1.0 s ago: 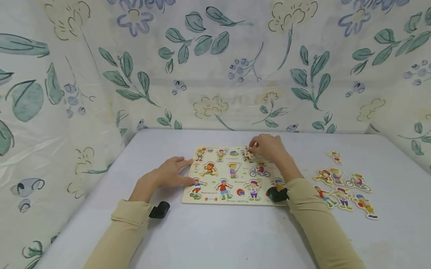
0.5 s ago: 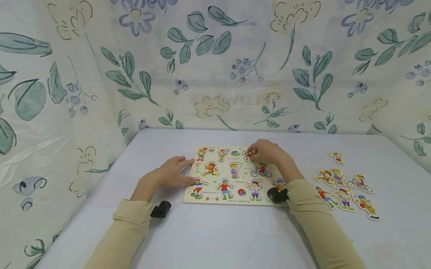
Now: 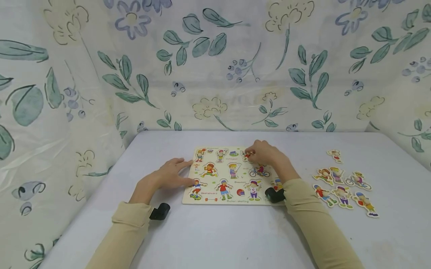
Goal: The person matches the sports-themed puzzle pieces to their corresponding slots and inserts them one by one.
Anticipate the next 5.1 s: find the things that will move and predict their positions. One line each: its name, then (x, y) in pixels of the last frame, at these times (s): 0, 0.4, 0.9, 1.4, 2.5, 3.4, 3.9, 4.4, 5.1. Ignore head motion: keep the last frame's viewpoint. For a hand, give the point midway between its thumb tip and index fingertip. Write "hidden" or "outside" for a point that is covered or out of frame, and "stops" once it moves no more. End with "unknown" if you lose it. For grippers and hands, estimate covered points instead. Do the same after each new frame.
right hand: (236, 154) (237, 155) (236, 156) (236, 155) (241, 149) (253, 142) (259, 140) (268, 139) (287, 137)

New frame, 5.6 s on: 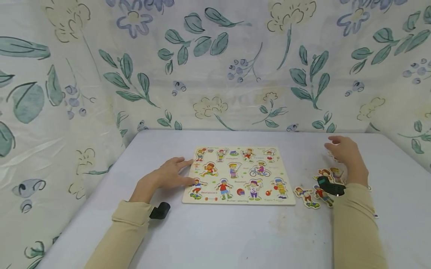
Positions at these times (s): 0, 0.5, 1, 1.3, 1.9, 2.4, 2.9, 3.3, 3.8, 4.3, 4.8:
small red-shorts athlete puzzle piece: hidden (334, 156) (335, 156) (334, 156) (330, 154) (325, 153) (318, 153) (310, 152) (302, 152) (297, 149) (288, 149)
right hand: (315, 142) (324, 156) (324, 156) (324, 155) (321, 152) (313, 151) (307, 151) (299, 151) (291, 151) (285, 149) (276, 148)

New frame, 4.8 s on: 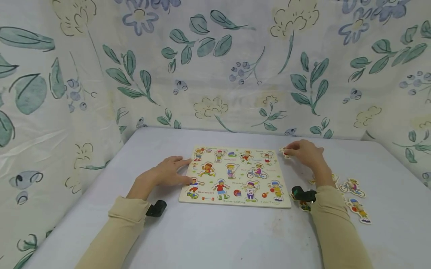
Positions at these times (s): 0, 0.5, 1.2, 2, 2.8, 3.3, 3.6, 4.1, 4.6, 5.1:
small red-shorts athlete puzzle piece: (286, 152) (277, 155) (269, 156) stops
right hand: (274, 151) (266, 152) (259, 155) (256, 157) (255, 159) (255, 159) (255, 158) (263, 158) (290, 167) (306, 175)

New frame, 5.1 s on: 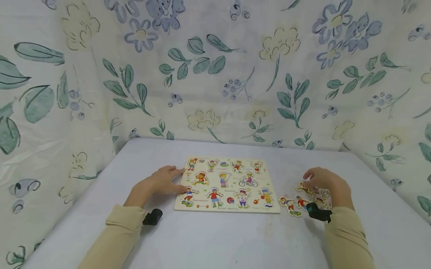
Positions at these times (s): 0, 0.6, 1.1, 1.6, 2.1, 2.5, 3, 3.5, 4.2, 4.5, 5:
running child puzzle piece: (307, 187) (306, 187) (305, 187) (303, 180) (300, 175) (299, 175) (294, 173) (283, 173) (272, 173) (268, 172) (258, 167)
right hand: (292, 182) (294, 187) (294, 184) (289, 178) (285, 173) (285, 173) (280, 171) (269, 171) (260, 171) (256, 170) (246, 167)

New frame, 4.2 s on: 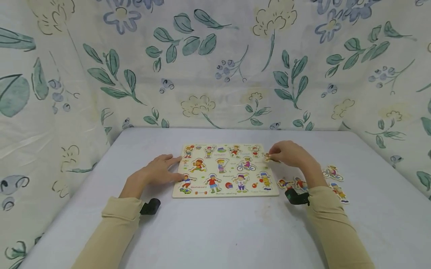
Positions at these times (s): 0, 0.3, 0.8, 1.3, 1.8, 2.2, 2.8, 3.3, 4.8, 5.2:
running child puzzle piece: (271, 158) (266, 157) (256, 153) (242, 152) (225, 152) (211, 155) (199, 162) stops
right hand: (258, 156) (253, 156) (244, 154) (231, 152) (212, 153) (198, 155) (188, 160) (188, 163) (188, 166) (190, 160)

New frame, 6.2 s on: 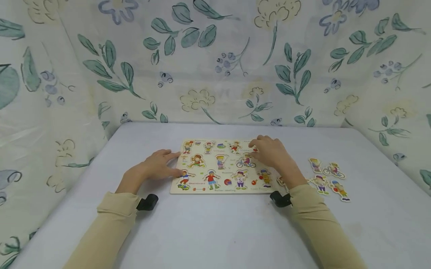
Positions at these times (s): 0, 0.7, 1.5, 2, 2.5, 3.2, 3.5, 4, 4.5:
purple-shirt batter puzzle piece: (315, 165) (315, 165) (315, 165) (315, 165) (313, 162) (305, 151) (302, 147) (286, 145) (264, 146)
right hand: (239, 151) (292, 147) (302, 166) (302, 167) (302, 163) (291, 151) (288, 148) (274, 144) (252, 145)

